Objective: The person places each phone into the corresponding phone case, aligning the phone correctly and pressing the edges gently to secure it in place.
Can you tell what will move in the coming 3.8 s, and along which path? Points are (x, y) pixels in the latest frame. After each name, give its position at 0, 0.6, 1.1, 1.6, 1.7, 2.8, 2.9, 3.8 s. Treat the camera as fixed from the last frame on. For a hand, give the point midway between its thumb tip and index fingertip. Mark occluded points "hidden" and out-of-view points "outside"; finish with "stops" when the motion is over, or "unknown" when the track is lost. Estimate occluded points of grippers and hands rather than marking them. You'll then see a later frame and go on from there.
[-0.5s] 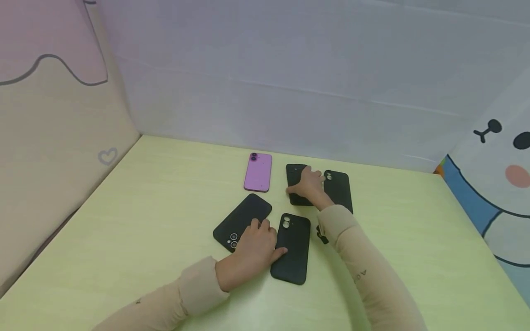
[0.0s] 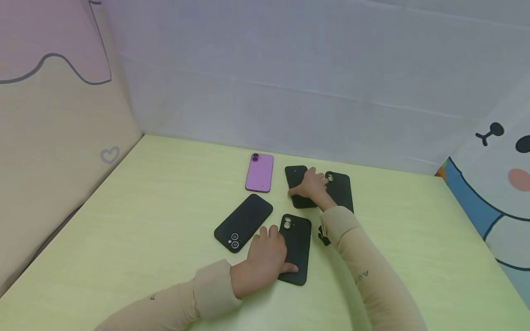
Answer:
black phone case: (292, 249) (292, 248) (292, 248) (295, 247) (296, 247) (285, 245) (285, 244) (283, 217)
left hand: (285, 257) (279, 256) (283, 262) (282, 260) (283, 261) (275, 239) (274, 238) (270, 213)
right hand: (300, 180) (300, 179) (299, 180) (304, 179) (306, 178) (310, 176) stops

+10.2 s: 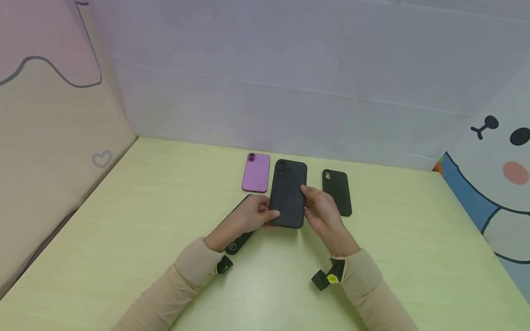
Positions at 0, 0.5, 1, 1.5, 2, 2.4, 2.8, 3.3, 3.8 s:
black phone: (288, 193) (290, 193) (291, 192) (291, 193) (287, 192) (285, 194) (285, 195) (283, 190) (280, 185)
black phone case: (288, 193) (290, 193) (291, 192) (291, 193) (287, 192) (285, 194) (285, 195) (283, 190) (280, 185)
left hand: (277, 213) (273, 206) (275, 206) (278, 209) (271, 206) (269, 207) (269, 208) (262, 196) (256, 184)
right hand: (299, 186) (305, 182) (308, 185) (310, 184) (312, 175) stops

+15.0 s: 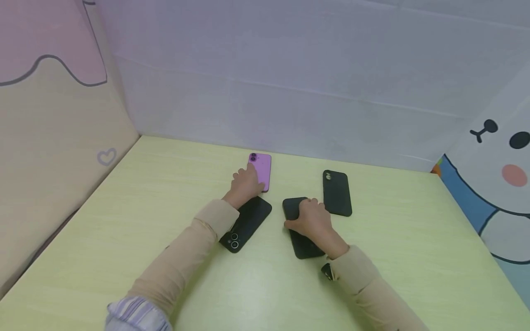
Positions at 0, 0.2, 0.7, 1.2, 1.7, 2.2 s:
right hand: (294, 218) (294, 219) (294, 220) (293, 223) (304, 209) (324, 192)

